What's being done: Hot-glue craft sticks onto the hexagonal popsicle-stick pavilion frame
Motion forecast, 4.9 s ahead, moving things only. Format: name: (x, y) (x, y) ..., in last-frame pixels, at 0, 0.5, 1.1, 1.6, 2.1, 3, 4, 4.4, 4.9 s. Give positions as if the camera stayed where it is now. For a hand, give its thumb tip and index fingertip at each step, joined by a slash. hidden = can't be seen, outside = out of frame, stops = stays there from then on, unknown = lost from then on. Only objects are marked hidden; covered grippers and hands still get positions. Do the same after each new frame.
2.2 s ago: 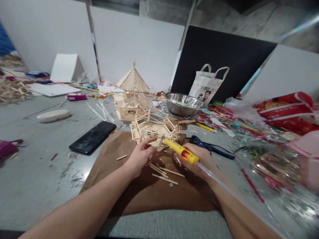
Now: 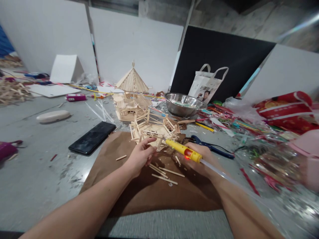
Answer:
yellow hot glue gun: (184, 151) (182, 150) (183, 151) (181, 152) (194, 143) hidden (187, 128) stops
left hand: (158, 146)/(157, 139) (158, 147)/(157, 139) (158, 147)/(157, 139) (157, 147)/(156, 139) (158, 147)/(159, 142) (160, 162)/(167, 159) (152, 154)/(154, 155) (150, 153)/(149, 155) (152, 153)/(150, 154)
right hand: (179, 155)/(184, 155) (179, 155)/(182, 154) (179, 155)/(183, 153) (178, 156)/(181, 154) (186, 148)/(188, 147) unknown

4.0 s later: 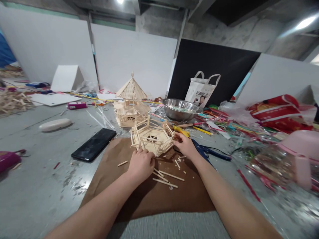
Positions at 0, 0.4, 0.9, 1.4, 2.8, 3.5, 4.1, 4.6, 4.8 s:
left hand: (153, 159)/(154, 159) (151, 157)/(150, 160) (152, 158)/(150, 159) (155, 159)/(152, 158) (151, 157)/(149, 161) (145, 152)/(148, 154) (138, 151)/(140, 151) (134, 151)/(138, 150) (135, 150)/(138, 150)
right hand: (175, 141)/(173, 136) (175, 143)/(174, 138) (176, 144)/(174, 138) (176, 144)/(175, 140) (177, 145)/(177, 141) (174, 145)/(176, 143) (165, 151)/(167, 149) (161, 153)/(163, 151) (162, 153)/(162, 151)

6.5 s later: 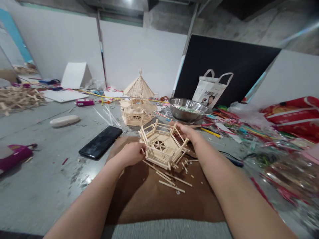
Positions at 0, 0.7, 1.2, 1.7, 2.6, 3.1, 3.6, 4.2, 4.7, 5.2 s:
hexagonal craft-stick frame with railings: (162, 145) (161, 144) (161, 143) (161, 142) stops
thin wooden craft stick: hidden hidden hidden hidden (190, 151) (187, 156) (179, 163) (181, 163) (179, 161) (178, 161)
left hand: (141, 155)/(145, 155) (139, 152)/(143, 153) (140, 152)/(143, 152) (139, 150)/(143, 147) (141, 149)/(146, 145) (141, 145)/(141, 135) (130, 134)/(130, 127) (179, 175)/(180, 173) (178, 171)/(173, 182) (174, 171)/(170, 179)
right hand: (175, 122)/(173, 129) (176, 128)/(174, 129) (182, 137)/(177, 133) (191, 130)/(191, 132) (186, 140)/(185, 142) (182, 144)/(181, 146) (174, 149)/(174, 153) (186, 152)/(185, 154) (186, 155)/(184, 154) (186, 153)/(182, 152)

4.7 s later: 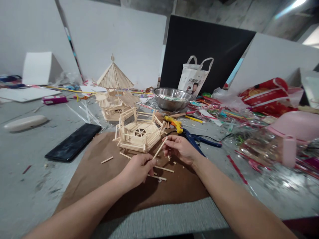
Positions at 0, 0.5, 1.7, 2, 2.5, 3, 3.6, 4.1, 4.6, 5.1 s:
thin wooden craft stick: (159, 149) (158, 150) (157, 151) (157, 152) (158, 152) (158, 153) (157, 152) (157, 156) stops
left hand: (158, 160)/(154, 171) (155, 160)/(151, 169) (154, 160)/(151, 170) (154, 161)/(150, 172) (157, 158)/(153, 172) (157, 160)/(150, 173) (158, 157)/(162, 162) (157, 163)/(154, 171) (152, 161)/(151, 165) (156, 160)/(152, 171)
right hand: (166, 142)/(164, 142) (166, 141)/(163, 141) (162, 146)/(159, 150) (161, 147)/(160, 151) (164, 144)/(164, 153) (164, 147)/(166, 155) (162, 146)/(159, 143) (160, 148)/(164, 151) (161, 148)/(164, 154) (160, 147)/(159, 149)

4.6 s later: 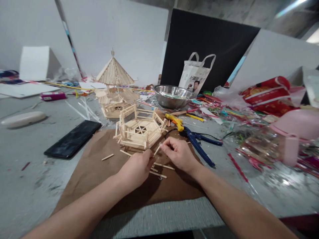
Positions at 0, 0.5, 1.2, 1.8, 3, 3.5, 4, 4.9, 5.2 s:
thin wooden craft stick: (157, 151) (156, 152) (156, 155) (154, 156) (149, 150) (153, 149) stops
left hand: (153, 158)/(152, 163) (157, 157)/(153, 169) (158, 158)/(155, 167) (160, 159)/(154, 167) (153, 152)/(156, 151) (152, 153)/(151, 158) (150, 150)/(150, 156) (151, 150)/(149, 160) (151, 148)/(152, 158)
right hand: (162, 145)/(165, 152) (162, 145)/(160, 147) (162, 145)/(161, 149) (166, 139)/(165, 143) (160, 149)/(155, 149) (161, 149)/(157, 148) (161, 147)/(157, 146) (166, 144)/(160, 146) (163, 145)/(159, 145)

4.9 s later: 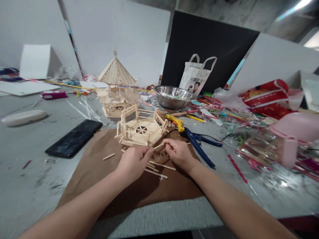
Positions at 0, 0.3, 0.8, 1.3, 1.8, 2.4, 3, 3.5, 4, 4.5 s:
yellow hot glue gun: (176, 122) (176, 122) (176, 122) (176, 122) (175, 120) (191, 115) (179, 128) stops
thin wooden craft stick: (157, 147) (156, 148) (159, 148) (164, 154) (161, 149) (157, 155) (161, 150) (161, 152) (159, 149) (159, 150)
left hand: (152, 150)/(150, 160) (153, 148)/(153, 158) (155, 150)/(154, 161) (160, 162)/(162, 162) (162, 159)/(158, 163) (162, 154)/(156, 162) (161, 156)/(158, 160) (161, 164)/(165, 152) (153, 163)/(159, 153) (149, 167)/(158, 161)
right hand: (167, 144)/(161, 146) (164, 145)/(160, 146) (171, 136)/(172, 144) (185, 124)/(185, 125) (176, 122)/(178, 124) (189, 120)/(187, 121) (165, 141)/(167, 136) (168, 139)/(171, 135) (168, 138)/(172, 133) (168, 138)/(172, 132)

